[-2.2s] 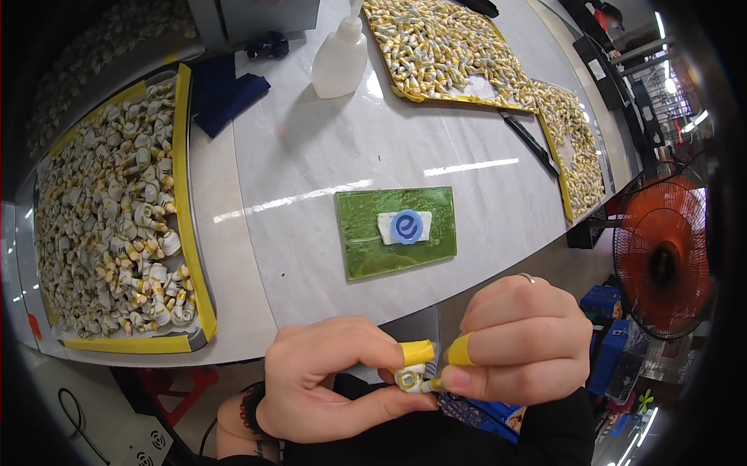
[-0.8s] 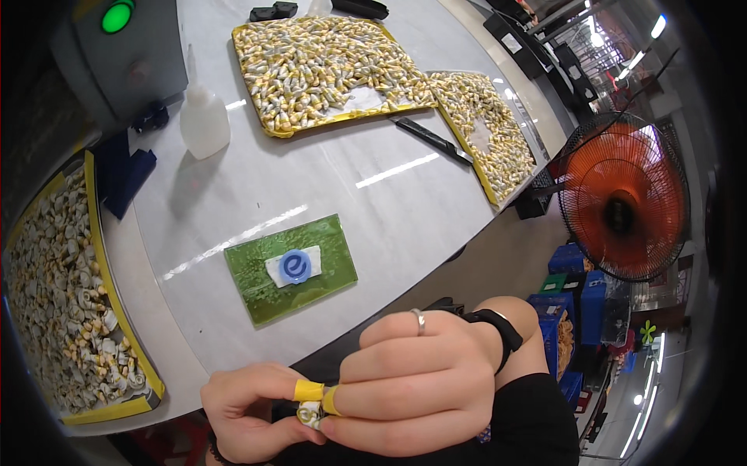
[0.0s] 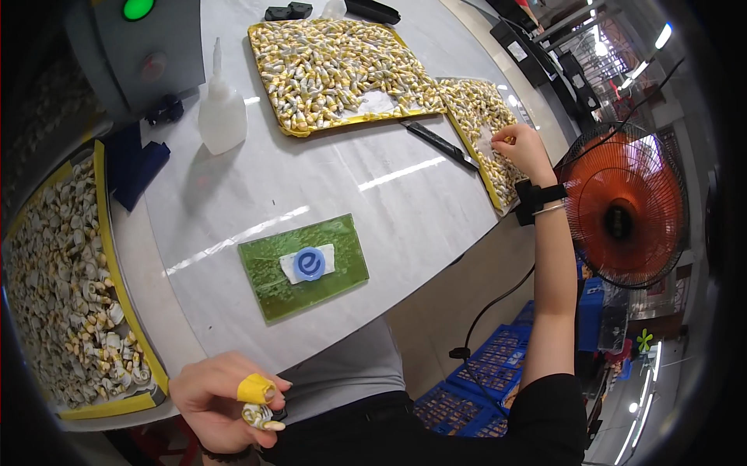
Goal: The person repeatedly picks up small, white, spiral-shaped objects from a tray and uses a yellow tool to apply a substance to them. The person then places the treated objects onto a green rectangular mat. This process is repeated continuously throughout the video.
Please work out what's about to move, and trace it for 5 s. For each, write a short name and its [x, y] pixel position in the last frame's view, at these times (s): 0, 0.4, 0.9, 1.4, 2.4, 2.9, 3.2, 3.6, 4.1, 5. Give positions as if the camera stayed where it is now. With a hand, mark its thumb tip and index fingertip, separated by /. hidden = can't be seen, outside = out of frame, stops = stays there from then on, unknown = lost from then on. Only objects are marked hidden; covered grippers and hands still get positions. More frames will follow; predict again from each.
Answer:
white and yellow figurine body: [256, 415] [266, 421] [272, 423] [295, 410] [325, 417] [312, 403] [319, 409] [303, 435] hidden hidden
small white and yellow figurine arm: [273, 426] [288, 435] [296, 435] [323, 415] [357, 422] [308, 417] hidden hidden hidden hidden
small white and yellow figurine arm: hidden hidden hidden [338, 323] [331, 404] [325, 418] [334, 423] hidden hidden hidden
left hand: [283, 444]/[260, 389] [289, 443]/[272, 398] [293, 442]/[272, 400] [332, 430]/[287, 389] [352, 421]/[320, 400] [324, 423]/[305, 378] [322, 425]/[318, 395] [290, 438]/[270, 420] [107, 364]/[82, 292] unknown
right hand: [496, 145]/[498, 141] [492, 131]/[490, 127] [362, 259]/[333, 255] [350, 321]/[337, 315] [346, 397]/[348, 390] [349, 412]/[342, 397] [338, 422]/[332, 407] [353, 424]/[324, 409] [402, 370]/[396, 344] [401, 347]/[399, 329]

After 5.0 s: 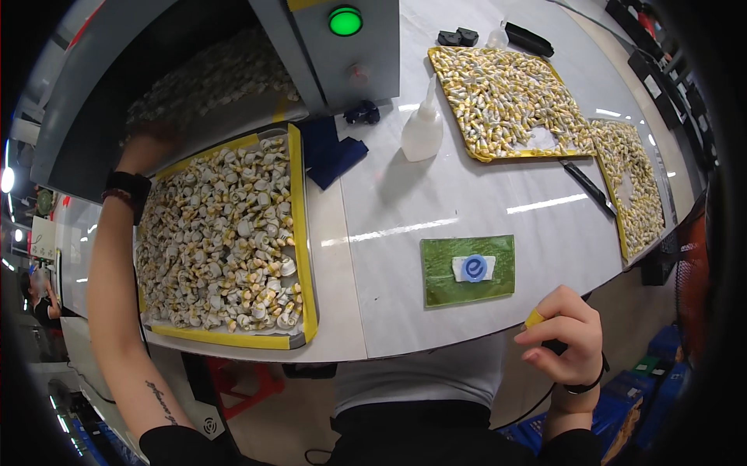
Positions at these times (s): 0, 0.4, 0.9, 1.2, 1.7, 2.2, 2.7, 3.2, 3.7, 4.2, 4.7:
white and yellow figurine body: hidden hidden hidden [282, 403] [379, 352] [357, 373] [355, 366] [423, 371] [431, 374] [434, 380] [402, 356]
small white and yellow figurine arm: hidden hidden hidden [559, 133] [513, 263] [492, 292] [464, 327] [427, 365] [436, 378] [443, 391] [408, 369]
left hand: [173, 139]/[171, 126] [185, 134]/[185, 123] [176, 164]/[176, 156] [259, 416]/[299, 402] [342, 368]/[396, 348] [350, 389]/[374, 365] [349, 375]/[372, 347] [400, 364]/[447, 365] [422, 361]/[462, 369] [440, 406]/[451, 355] [403, 373]/[404, 339]
right hand: [518, 355]/[524, 337] [589, 273]/[594, 261] [568, 146]/[570, 140] [568, 140]/[565, 130] [524, 264]/[518, 249] [501, 269]/[496, 261] [506, 286]/[493, 272] [454, 359]/[443, 355] [450, 364]/[443, 359] [465, 382]/[453, 386] [674, 193]/[673, 187]

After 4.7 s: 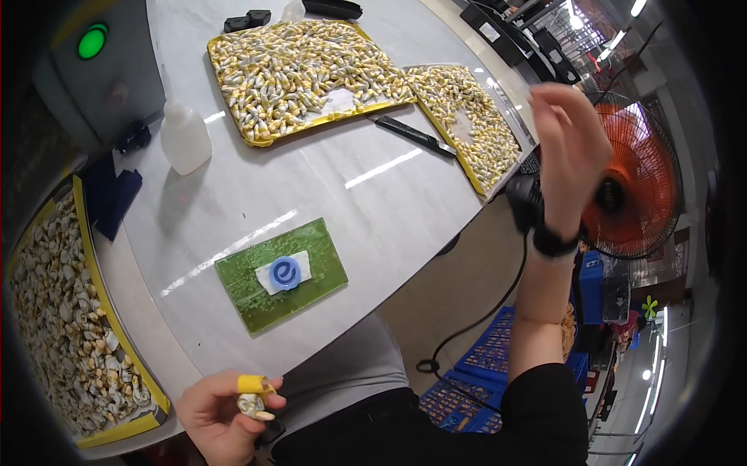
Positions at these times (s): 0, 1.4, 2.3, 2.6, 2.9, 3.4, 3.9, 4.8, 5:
white and yellow figurine body: [250, 404] [244, 416] [302, 431] [298, 424] [291, 408] [305, 412] [311, 417] [96, 401] hidden
small white and yellow figurine arm: [265, 416] [265, 427] [330, 433] [328, 427] [315, 427] hidden hidden hidden hidden
small white and yellow figurine arm: hidden hidden [303, 418] [303, 411] [301, 410] [321, 425] [327, 429] hidden hidden
left hand: [256, 426]/[247, 381] [270, 448]/[246, 390] [333, 435]/[300, 412] [335, 427]/[295, 403] [317, 408]/[274, 394] [315, 418]/[301, 400] [322, 423]/[308, 404] [103, 414]/[77, 377] [40, 249]/[35, 205]
right hand: [528, 111]/[525, 105] [320, 272]/[299, 271] [313, 413]/[315, 412] [318, 408]/[313, 404] [317, 409]/[308, 401] [322, 420]/[313, 409] [331, 431]/[323, 414] [376, 408]/[363, 376] [385, 386]/[375, 357]

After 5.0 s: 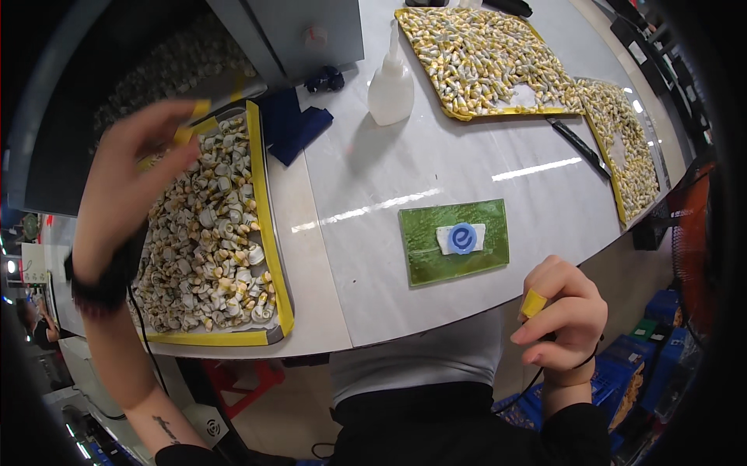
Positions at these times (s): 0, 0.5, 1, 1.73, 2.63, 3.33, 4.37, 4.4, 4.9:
white and yellow figurine body: hidden hidden hidden [403, 393] [434, 383] [442, 372] [458, 377] [458, 378] [455, 385]
small white and yellow figurine arm: hidden hidden hidden [506, 220] hidden hidden [458, 357] [458, 357] [458, 364]
left hand: [191, 156]/[192, 116] [251, 82]/[239, 54] [230, 464]/[222, 419] [393, 412]/[418, 386] [407, 380]/[448, 371] [430, 355]/[455, 368] [445, 352]/[458, 386] [445, 354]/[457, 386] [453, 366]/[457, 388]
right hand: [510, 368]/[515, 338] [566, 339]/[573, 320] [570, 124]/[572, 112] [526, 213]/[512, 205] [503, 260]/[486, 246] [469, 358]/[460, 345] [461, 346]/[468, 343] [462, 346]/[468, 342] [471, 349]/[468, 339]

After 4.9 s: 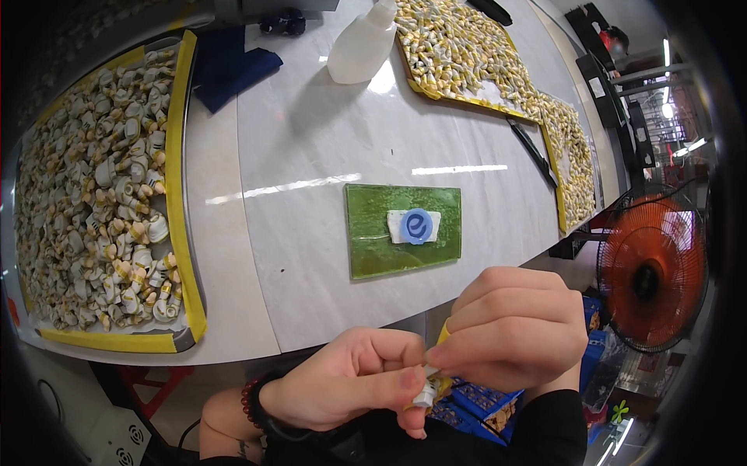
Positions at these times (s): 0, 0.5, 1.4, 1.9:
white and yellow figurine body: [425, 394] [421, 393] [420, 386] [324, 354]
small white and yellow figurine arm: [431, 370] [429, 370] [347, 366] [302, 360]
left hand: [417, 372]/[419, 394] [416, 367]/[435, 384] [421, 411]/[419, 365] [310, 372]/[337, 321]
right hand: [441, 352]/[444, 342] [424, 360]/[439, 349] [473, 379]/[452, 380] [573, 174]/[575, 170]

